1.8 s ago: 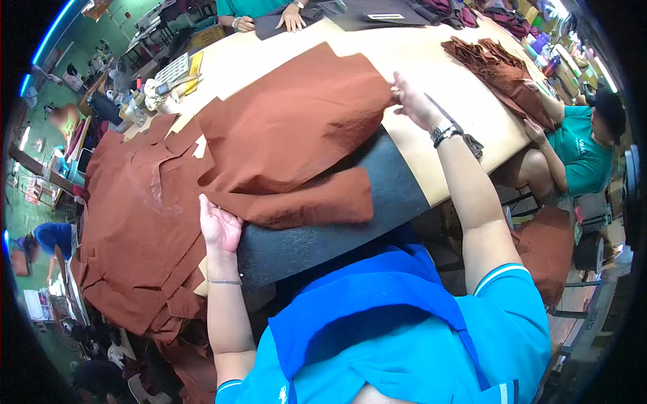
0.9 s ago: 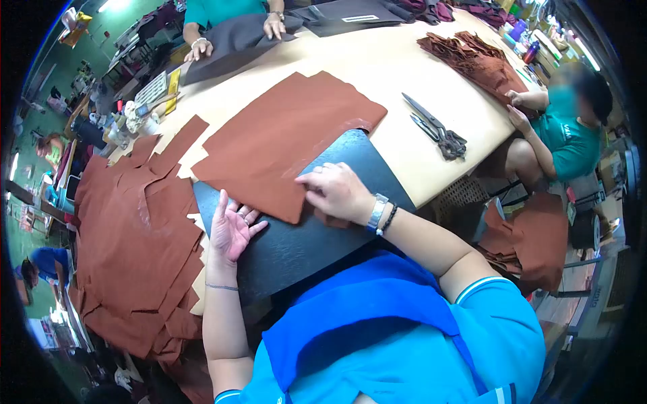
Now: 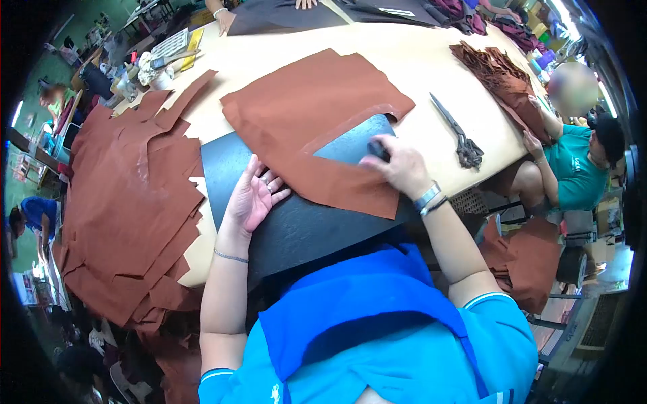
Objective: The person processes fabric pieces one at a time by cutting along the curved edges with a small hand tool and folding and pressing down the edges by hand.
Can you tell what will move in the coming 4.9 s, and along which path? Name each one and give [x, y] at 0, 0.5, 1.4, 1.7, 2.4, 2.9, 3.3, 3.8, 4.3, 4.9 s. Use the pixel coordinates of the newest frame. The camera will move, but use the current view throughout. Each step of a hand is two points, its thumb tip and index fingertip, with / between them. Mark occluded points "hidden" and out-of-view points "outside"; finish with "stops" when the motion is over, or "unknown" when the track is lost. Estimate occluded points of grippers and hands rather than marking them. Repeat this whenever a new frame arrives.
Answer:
rust-brown fabric piece with curved cutout: [308, 113] [306, 111] [320, 117] [315, 117] [318, 117] [317, 117] [318, 114] [281, 121] [268, 113] [266, 111]
small black thread snips: [378, 149] [275, 253] [284, 215] [330, 182] [322, 177] [322, 177] [325, 177] [399, 108] [355, 141] [342, 137]
left hand: [252, 154]/[276, 152] [259, 146]/[281, 149] [294, 171]/[296, 169] [275, 166]/[274, 156] [273, 168]/[273, 154] [273, 168]/[273, 153] [267, 170]/[263, 155] [263, 183]/[260, 155] [306, 141]/[301, 140] [302, 136]/[298, 137]
right hand: [362, 161]/[374, 142] [284, 250]/[280, 244] [284, 220]/[278, 208] [322, 163]/[312, 179] [316, 162]/[306, 182] [316, 163]/[306, 183] [318, 165]/[312, 184] [379, 117]/[392, 99] [353, 121]/[338, 138] [338, 120]/[327, 134]

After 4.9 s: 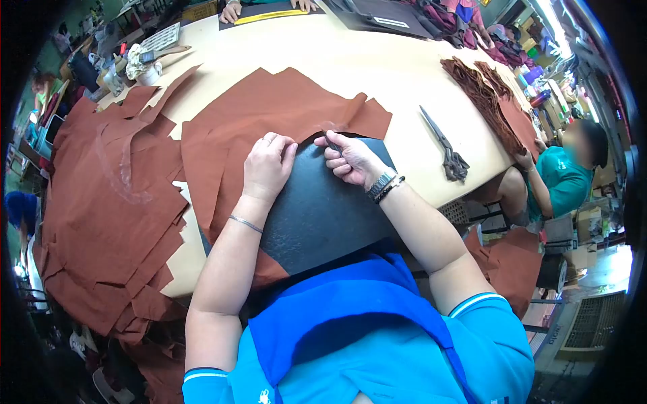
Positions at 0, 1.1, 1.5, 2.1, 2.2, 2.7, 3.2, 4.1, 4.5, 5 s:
rust-brown fabric piece with curved cutout: [258, 117] [256, 118] [257, 119] [271, 170] [266, 197] [277, 187] [284, 193] [278, 200] [271, 198] [277, 198]
small black thread snips: [335, 147] [335, 151] [416, 135] [425, 143] stops
left hand: [293, 145]/[289, 146] [294, 148]/[290, 145] [261, 178]/[271, 151] [272, 213]/[245, 156] [275, 254]/[241, 191] [347, 189]/[333, 167] [324, 170]/[328, 168] [291, 163]/[301, 162] [289, 157]/[295, 154] [286, 149]/[290, 139]
right hand: [330, 130]/[318, 144] [330, 134]/[318, 148] [414, 136]/[421, 129] [366, 186]/[366, 172] [376, 177]/[375, 164] [396, 123]/[384, 104] [358, 167]/[352, 165] [343, 186]/[333, 171] [338, 183]/[323, 164] [361, 189]/[357, 179]

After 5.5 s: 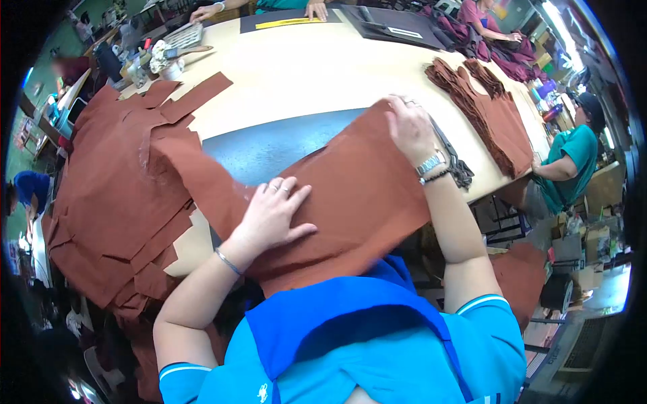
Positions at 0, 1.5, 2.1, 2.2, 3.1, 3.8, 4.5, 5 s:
rust-brown fabric piece with curved cutout: [334, 207] [330, 210] [319, 216] [315, 215] [315, 206] [314, 209] [295, 218] [218, 243]
left hand: [312, 228]/[304, 188] [299, 176]/[302, 169] [292, 182]/[294, 175] [283, 189]/[286, 182] [253, 200]/[261, 196] [243, 197]/[249, 194] [253, 247]/[232, 236] [120, 263]/[132, 247]
right hand: [389, 115]/[386, 105] [327, 182]/[320, 152] [305, 198]/[305, 169] [305, 199]/[304, 168] [285, 224]/[280, 189] [274, 231]/[263, 192] [302, 219]/[300, 179] [298, 185]/[291, 154]

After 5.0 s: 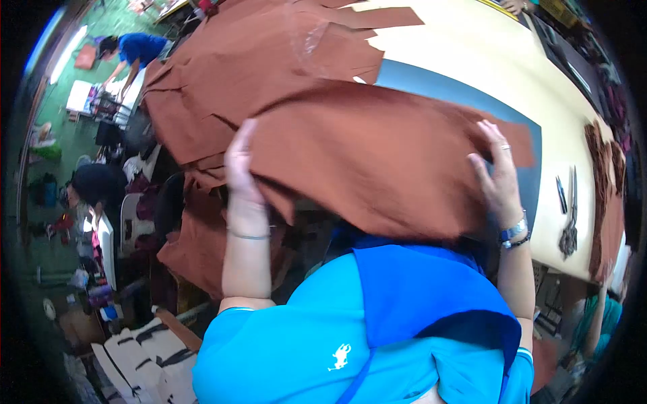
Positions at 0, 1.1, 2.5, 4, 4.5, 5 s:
rust-brown fabric piece with curved cutout: [369, 162] [228, 241] [228, 241] hidden hidden hidden
rust-brown fabric piece with curved cutout: [248, 66] [248, 66] [451, 132] [498, 109] [495, 104] [502, 106]
small black thread snips: [562, 196] [562, 196] [562, 196] hidden [516, 134] [521, 133]
left hand: [241, 127]/[266, 117] [188, 195]/[189, 196] [393, 209]/[408, 216] [467, 120]/[464, 91] [472, 120]/[474, 117] [466, 126]/[469, 126]
right hand: [472, 156]/[481, 124] [480, 152]/[488, 134] [541, 147]/[551, 136] [542, 146]/[540, 134] [513, 133]/[510, 130] [519, 132]/[510, 130]

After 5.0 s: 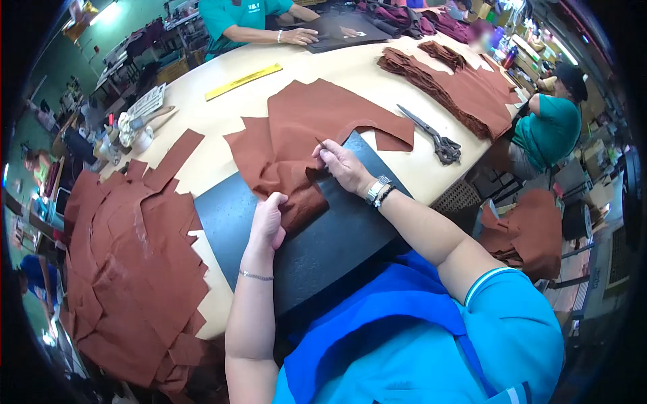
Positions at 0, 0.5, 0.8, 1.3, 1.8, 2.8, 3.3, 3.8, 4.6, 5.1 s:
rust-brown fabric piece with curved cutout: [303, 136] [301, 131] [300, 133] [298, 134] [290, 148] [288, 139] [292, 138] [293, 176] [253, 162] [251, 162]
small black thread snips: [325, 148] [326, 160] [333, 154] [326, 165] [319, 177] [318, 175] [315, 173] [330, 176] [351, 181] [334, 171]
left hand: [283, 193]/[287, 187] [306, 194]/[296, 184] [283, 191]/[280, 181] [274, 188]/[274, 181] [275, 183]/[265, 170] [279, 186]/[268, 174] [276, 187]/[262, 175] [231, 264]/[193, 251] [299, 180]/[295, 177] [289, 174]/[286, 176]
right hand: [321, 151]/[316, 156] [310, 165]/[317, 162] [313, 159]/[318, 154] [306, 184]/[302, 184] [315, 166]/[306, 186] [313, 164]/[311, 185] [312, 167]/[309, 188] [357, 193]/[350, 208] [350, 167]/[335, 181] [333, 159]/[320, 172]

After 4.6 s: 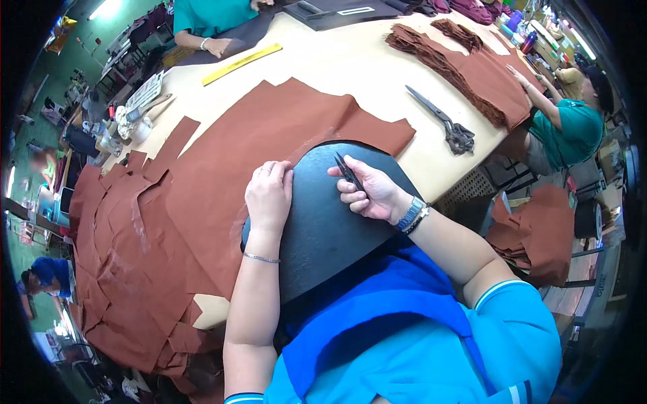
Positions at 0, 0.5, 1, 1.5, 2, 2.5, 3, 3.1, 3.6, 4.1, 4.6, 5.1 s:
rust-brown fabric piece with curved cutout: [253, 146] [248, 148] [244, 151] [242, 151] [242, 155] [241, 159] [238, 200] [243, 202] [235, 193] [253, 191] [277, 235] [285, 215]
small black thread snips: [348, 173] [329, 162] [328, 160] [326, 164] [322, 163] [381, 142] [433, 125] [433, 125] [433, 125] [433, 125] hidden hidden
left hand: [292, 171]/[288, 167] [280, 165]/[278, 167] stops
right hand: [348, 157]/[330, 173] [330, 148]/[315, 162] [326, 146]/[315, 159] [326, 149]/[314, 163] [320, 148]/[310, 163] [404, 117]/[399, 122] [350, 186]/[349, 159] [334, 219]/[334, 182] [323, 202]/[319, 191] [341, 159]/[322, 134] [398, 114]/[393, 113] [399, 84]/[388, 80]

